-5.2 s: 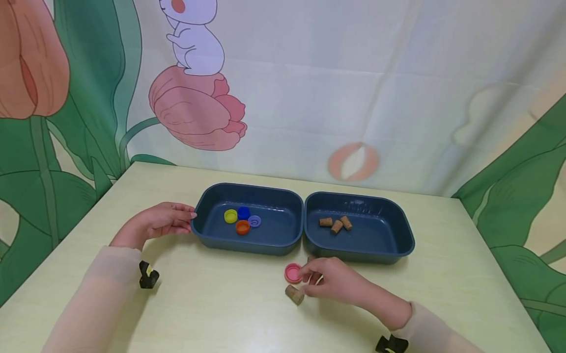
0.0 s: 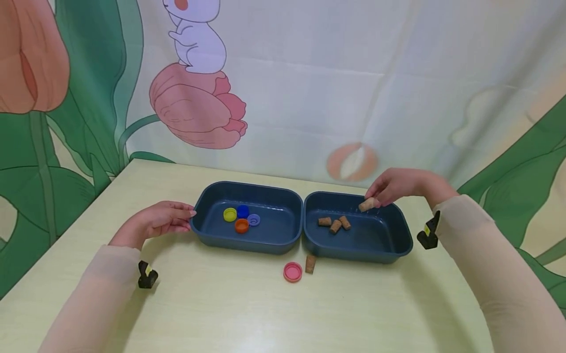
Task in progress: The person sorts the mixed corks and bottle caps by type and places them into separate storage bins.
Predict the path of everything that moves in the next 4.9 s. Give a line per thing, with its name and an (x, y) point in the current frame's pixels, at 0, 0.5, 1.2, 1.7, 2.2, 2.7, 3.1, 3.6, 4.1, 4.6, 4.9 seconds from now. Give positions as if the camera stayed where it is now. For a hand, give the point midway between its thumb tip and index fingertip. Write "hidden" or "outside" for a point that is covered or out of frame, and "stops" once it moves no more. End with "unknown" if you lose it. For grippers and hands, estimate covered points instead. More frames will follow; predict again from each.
light brown cork: (367, 205) (363, 214) (360, 225) stops
right hand: (354, 199) (350, 208) (348, 218) (348, 221) (347, 221) (347, 222) (348, 219) (348, 204) (349, 203) (330, 227) (313, 244)

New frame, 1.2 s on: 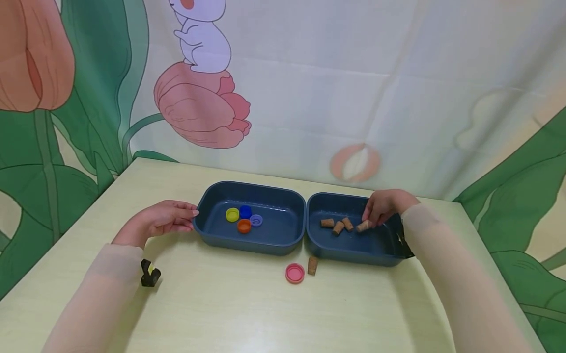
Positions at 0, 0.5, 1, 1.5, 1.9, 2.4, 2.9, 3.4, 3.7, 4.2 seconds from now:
right hand: (351, 219) (351, 222) (350, 222) (350, 222) (351, 219) (351, 205) (353, 204) (334, 228) (316, 244) (296, 260)

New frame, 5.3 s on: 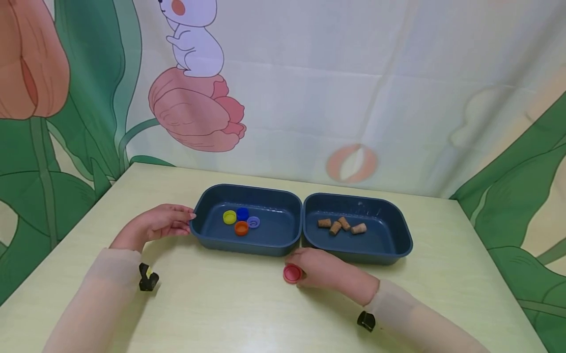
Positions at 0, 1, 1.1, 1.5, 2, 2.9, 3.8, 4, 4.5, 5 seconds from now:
pink bottle cap: (292, 273) (290, 271) (292, 267) (298, 253) (297, 225) (281, 189) (266, 198) (264, 201) (264, 208) (267, 214)
right hand: (286, 262) (284, 262) (285, 260) (289, 248) (289, 223) (275, 188) (263, 196) (261, 199) (262, 206) (265, 210)

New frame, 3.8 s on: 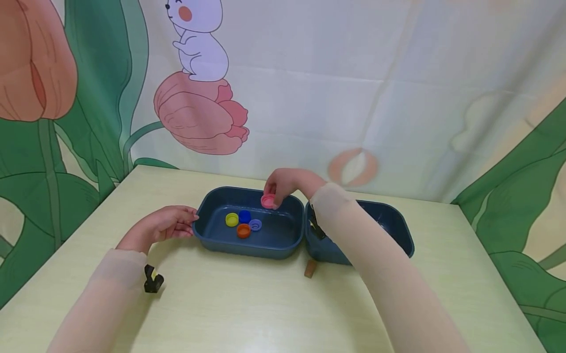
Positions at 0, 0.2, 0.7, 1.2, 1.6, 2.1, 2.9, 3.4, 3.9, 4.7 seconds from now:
pink bottle cap: (269, 201) (267, 203) (266, 210) (269, 217) (269, 219) stops
right hand: (265, 198) (264, 202) (264, 209) (267, 212) (268, 215) (269, 214) (271, 211) (273, 200) (283, 195) (301, 234)

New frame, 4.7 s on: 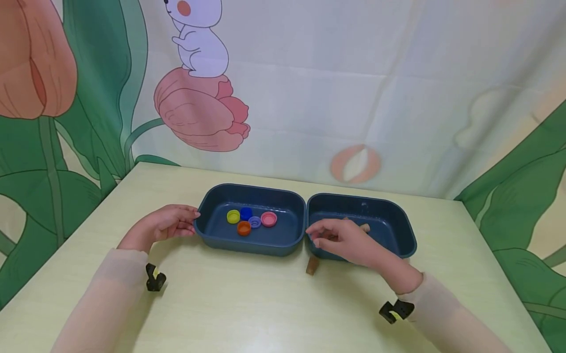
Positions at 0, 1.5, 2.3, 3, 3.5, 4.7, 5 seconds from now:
brown cork: (312, 266) (312, 268) (314, 277) (344, 274) (360, 251) (359, 227) (353, 227)
right hand: (302, 232) (303, 254) (306, 263) (333, 265) (349, 244) (345, 218) (340, 221)

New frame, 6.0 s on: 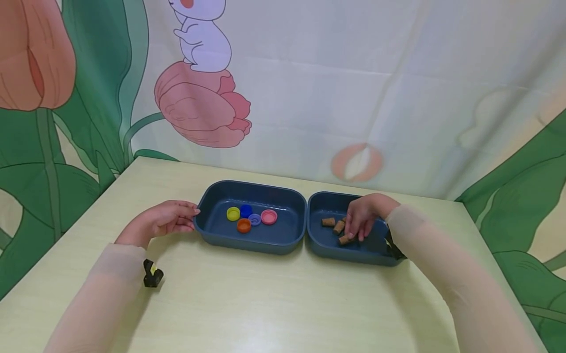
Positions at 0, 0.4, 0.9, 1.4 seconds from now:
brown cork: (346, 238) (346, 240) (349, 244) (353, 248)

